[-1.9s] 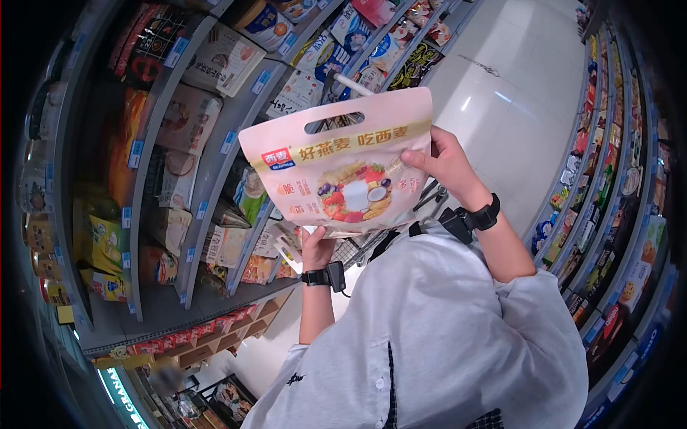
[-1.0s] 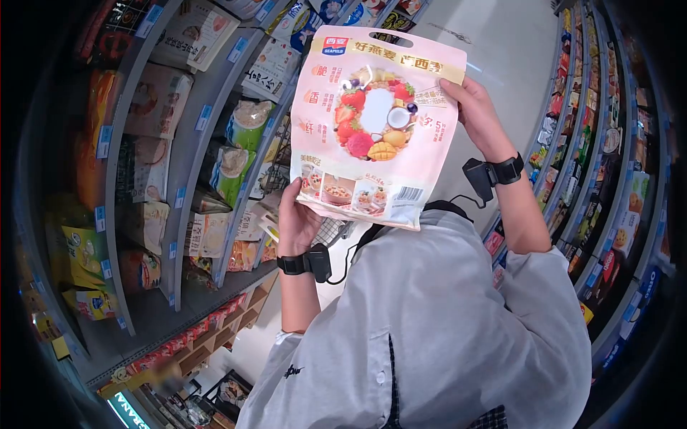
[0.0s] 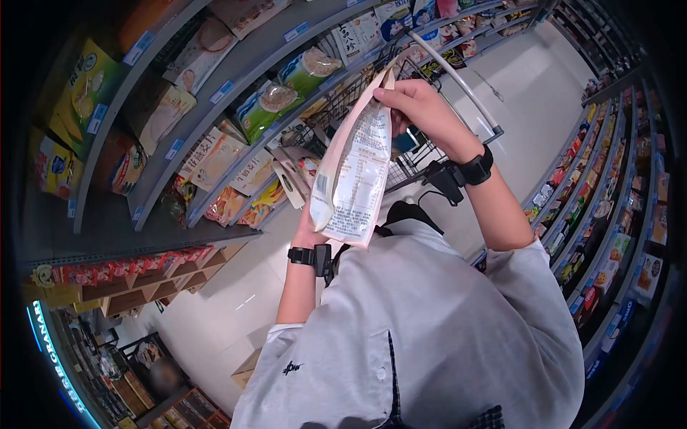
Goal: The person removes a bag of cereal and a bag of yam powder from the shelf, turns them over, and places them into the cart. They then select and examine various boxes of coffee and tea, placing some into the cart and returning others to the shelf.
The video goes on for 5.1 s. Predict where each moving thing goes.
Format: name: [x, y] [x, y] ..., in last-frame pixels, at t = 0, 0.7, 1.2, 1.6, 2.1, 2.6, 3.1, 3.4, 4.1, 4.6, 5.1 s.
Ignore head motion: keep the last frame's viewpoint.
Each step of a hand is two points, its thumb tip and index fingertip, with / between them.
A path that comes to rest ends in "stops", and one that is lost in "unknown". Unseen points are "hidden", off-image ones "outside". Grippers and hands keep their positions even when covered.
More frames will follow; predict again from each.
pink oat cereal bag: [354, 166] [327, 215] [320, 220] [303, 203] [280, 190] [374, 149] [403, 155] [403, 160] [401, 193] stops
wire shopping cart: [376, 139] [376, 139] [376, 139] [376, 139] [376, 139] [376, 139] [376, 139] [376, 139] [370, 118] [373, 128] [415, 124]
left hand: [304, 184]/[329, 180] [248, 242]/[279, 258] [247, 245]/[277, 262] [241, 255]/[271, 232] [271, 233]/[269, 196] [347, 168]/[345, 162] [389, 173]/[385, 175] [393, 175]/[386, 180] [324, 187]/[324, 188] [341, 215]/[331, 220] [391, 199]/[389, 204]
right hand: [376, 97]/[380, 115] [364, 154]/[355, 161] [364, 162]/[355, 166] [328, 116]/[317, 117] [289, 171]/[297, 165] [410, 125]/[407, 123] [435, 147]/[428, 147] [429, 157]/[426, 159] [469, 98]/[471, 80] [482, 118]/[490, 117] [517, 117]/[522, 118]

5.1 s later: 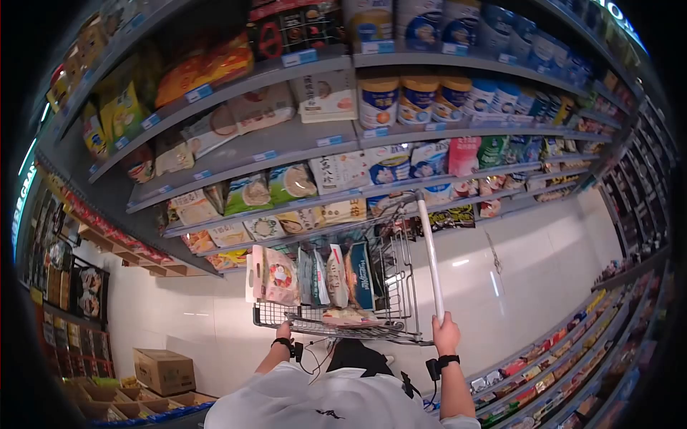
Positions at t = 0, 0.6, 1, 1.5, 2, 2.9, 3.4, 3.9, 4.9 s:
wire shopping cart: [341, 277] [429, 280] [469, 270] [502, 251] [525, 234] [552, 216] stops
left hand: [290, 322]/[290, 324] [359, 321]/[356, 327] [399, 307]/[395, 309] [460, 285]/[453, 288] [508, 264]/[499, 266] [561, 239]/[554, 245] [579, 201]/[572, 204] [605, 118]/[598, 110] [596, 109]/[587, 97]
right hand: [435, 317]/[444, 320] [521, 306]/[528, 308] [548, 297]/[565, 285] [579, 271]/[589, 257] [600, 246]/[603, 238] [612, 222]/[611, 219] [613, 217]/[612, 213] [625, 152]/[622, 149] [595, 107]/[591, 99]

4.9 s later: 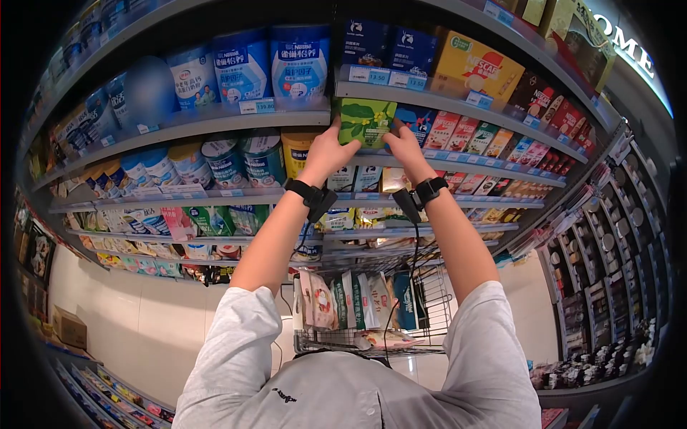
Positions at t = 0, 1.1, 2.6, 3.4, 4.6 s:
green Luckin coffee box: [366, 122] [369, 129] [478, 313] [500, 319] [495, 314]
left hand: [358, 142]/[340, 117] [344, 162]/[338, 138] [469, 328]/[461, 287] [487, 339]/[480, 304] [499, 328]/[493, 299]
right hand: [384, 135]/[385, 118] [387, 157]/[394, 143] [486, 326]/[497, 284] [512, 344]/[525, 302] [508, 305]/[491, 305]

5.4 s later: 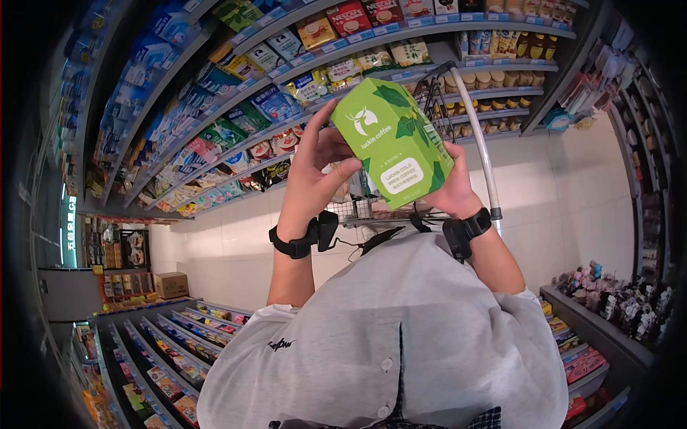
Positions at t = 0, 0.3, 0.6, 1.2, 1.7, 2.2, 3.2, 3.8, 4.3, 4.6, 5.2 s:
green Luckin coffee box: [393, 143] [393, 139] [380, 147] [374, 151] [379, 143] [369, 150] [361, 159] [335, 182] [297, 188] [318, 190] [345, 206]
left hand: [363, 162]/[331, 105] [349, 170]/[321, 121] [354, 165]/[315, 122] [327, 145]/[359, 148] [341, 154]/[348, 135] [377, 167]/[361, 140] [354, 191]/[340, 152] [309, 179]/[335, 181] [288, 193]/[273, 173] [306, 201]/[307, 176] [337, 201]/[339, 199]
right hand: [443, 141]/[405, 139] [446, 148]/[420, 124] [430, 146]/[409, 126] [423, 149]/[407, 120] [421, 136]/[395, 134] [401, 149]/[392, 124] [392, 186]/[392, 128] [355, 166]/[354, 160] [315, 163]/[320, 171] [318, 198]/[318, 173] [353, 205]/[348, 194]

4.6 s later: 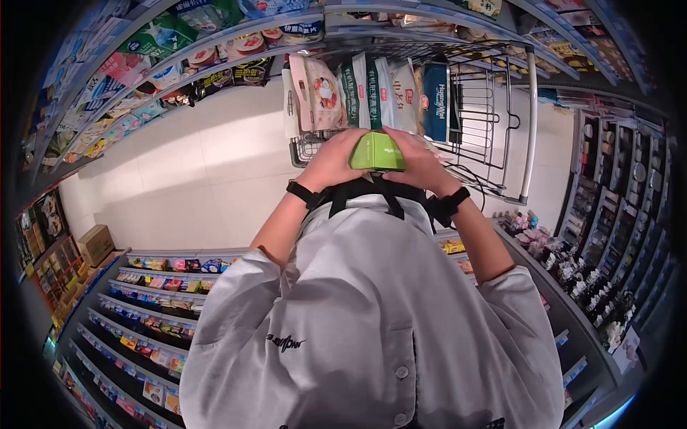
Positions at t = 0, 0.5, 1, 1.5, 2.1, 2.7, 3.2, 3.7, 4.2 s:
green Luckin coffee box: [377, 152] [351, 147] stops
left hand: [362, 168]/[364, 129] [350, 141]/[340, 133] [345, 136]/[343, 138] [229, 85]/[235, 74] unknown
right hand: [387, 170]/[386, 130] [367, 146]/[360, 132] [358, 139]/[360, 137] [483, 144]/[475, 134] unknown

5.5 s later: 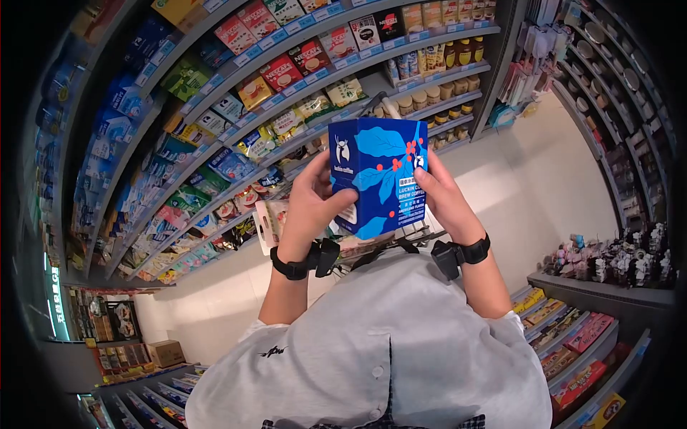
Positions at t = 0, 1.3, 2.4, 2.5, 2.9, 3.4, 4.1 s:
blue Luckin coffee box: [379, 176] [370, 157] [328, 174] [320, 173] [318, 183] [317, 171] [325, 198]
left hand: [355, 193]/[340, 147] [341, 164]/[330, 140] [301, 177]/[309, 169] [289, 178]/[303, 170] [286, 183]/[308, 172] [295, 181]/[321, 168] [310, 196]/[321, 191]
right hand: [417, 169]/[409, 141] [409, 142]/[388, 134] [360, 152]/[356, 138] [358, 157]/[352, 132] [351, 189]/[338, 154] [350, 185]/[339, 154] [347, 185]/[336, 155]

